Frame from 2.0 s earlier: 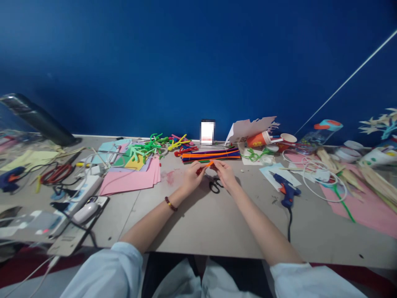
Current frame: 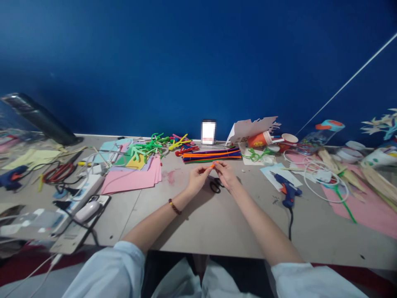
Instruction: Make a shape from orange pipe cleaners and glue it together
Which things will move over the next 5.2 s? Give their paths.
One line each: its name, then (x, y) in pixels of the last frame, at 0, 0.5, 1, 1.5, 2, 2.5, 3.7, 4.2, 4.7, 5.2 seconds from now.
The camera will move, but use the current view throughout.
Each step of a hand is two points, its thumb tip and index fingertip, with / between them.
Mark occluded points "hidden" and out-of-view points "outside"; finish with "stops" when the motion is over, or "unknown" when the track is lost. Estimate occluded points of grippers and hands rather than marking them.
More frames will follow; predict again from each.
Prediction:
folded orange pipe cleaner piece: (208, 168) (203, 167) (202, 168) (204, 167) (197, 163) (195, 164) (199, 162) (200, 171) (199, 174) (201, 169)
long orange pipe cleaner: (211, 154) (211, 154) (211, 154) (211, 154) (211, 154) (208, 154) (236, 139) (222, 186) (223, 178) (228, 184)
right hand: (215, 164)/(216, 163) (213, 164)/(211, 162) (211, 170)/(207, 169) (214, 166)/(209, 165) (211, 155)/(207, 155) (210, 151)/(207, 152) (235, 137)/(233, 133) (213, 171)/(212, 174) (217, 175)/(217, 178) (214, 176)/(211, 174)

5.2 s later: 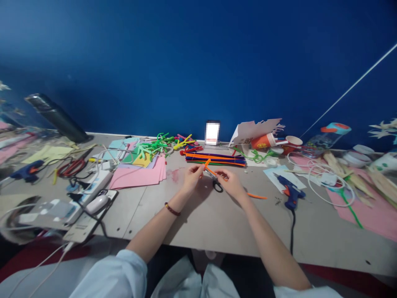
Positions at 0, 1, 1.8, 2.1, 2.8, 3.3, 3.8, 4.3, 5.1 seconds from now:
folded orange pipe cleaner piece: (205, 168) (211, 174) (210, 178) (210, 178) (209, 179) (208, 180) (208, 180) (209, 179) (213, 172)
long orange pipe cleaner: (231, 183) (237, 194) (238, 196) (239, 197) (237, 199) (238, 199) (237, 200) stops
left hand: (206, 166)/(206, 170) (213, 171)/(212, 175) (213, 170)/(211, 177) (212, 170)/(210, 178) (213, 171)/(209, 178) (213, 171)/(211, 177) (213, 172)/(210, 178) (213, 171)/(211, 175) (215, 173)/(212, 171)

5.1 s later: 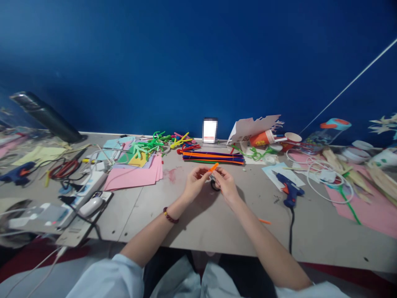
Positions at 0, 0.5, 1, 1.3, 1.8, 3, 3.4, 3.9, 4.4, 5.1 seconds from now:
long orange pipe cleaner: (234, 202) (234, 202) (234, 204) (234, 204) (234, 204) (234, 205) (232, 205) (223, 207) stops

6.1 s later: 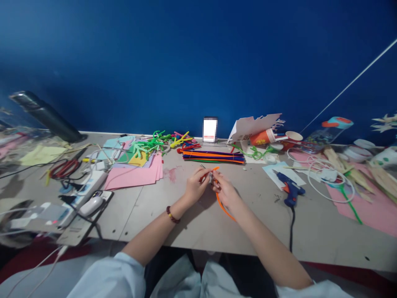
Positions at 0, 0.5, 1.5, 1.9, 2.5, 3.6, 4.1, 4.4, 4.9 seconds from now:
folded orange pipe cleaner piece: (210, 172) (208, 172) (207, 173) (207, 172) (211, 169) (205, 180) stops
long orange pipe cleaner: (223, 206) (223, 206) (223, 207) (225, 204) hidden (220, 174) (221, 175) stops

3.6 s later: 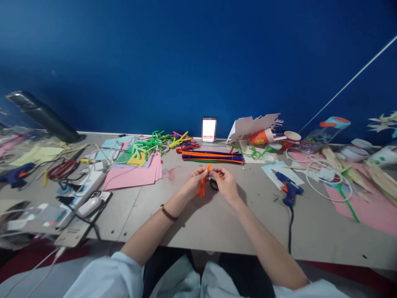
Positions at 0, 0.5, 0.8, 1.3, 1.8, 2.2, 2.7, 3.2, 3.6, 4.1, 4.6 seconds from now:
long orange pipe cleaner: (219, 174) (220, 175) (220, 175) (222, 177) (221, 176) (221, 176) (229, 201) (229, 203) (228, 206) stops
left hand: (210, 172)/(210, 172) (210, 171)/(209, 172) (209, 170)/(208, 173) (211, 171)/(209, 174) (211, 171)/(208, 172) (210, 171)/(208, 173) (209, 176)/(210, 177) (212, 174)/(211, 173) (211, 173)/(213, 178) (211, 174)/(211, 180) (212, 176)/(212, 173)

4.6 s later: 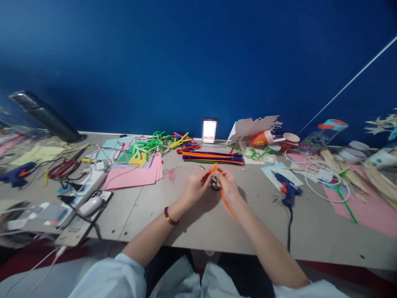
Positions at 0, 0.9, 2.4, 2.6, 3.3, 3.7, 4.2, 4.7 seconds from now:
folded orange pipe cleaner piece: (208, 175) (203, 184) (205, 189) (205, 184) (202, 166) (202, 164) (202, 168) (207, 181)
long orange pipe cleaner: (228, 207) (227, 208) (226, 209) (227, 208) (228, 195) (227, 195) (207, 211) (204, 221)
left hand: (213, 177)/(213, 174) (210, 175)/(209, 183) (212, 177)/(210, 186) (212, 174)/(212, 181) (204, 165)/(204, 165) (204, 165)/(202, 165) (203, 166)/(203, 168) (214, 175)/(213, 180)
right hand: (214, 171)/(213, 170) (212, 174)/(212, 177) (213, 176)/(213, 179) (212, 173)/(212, 176) (214, 173)/(213, 164) (211, 176)/(209, 168) (210, 182)/(204, 178) (213, 174)/(212, 173)

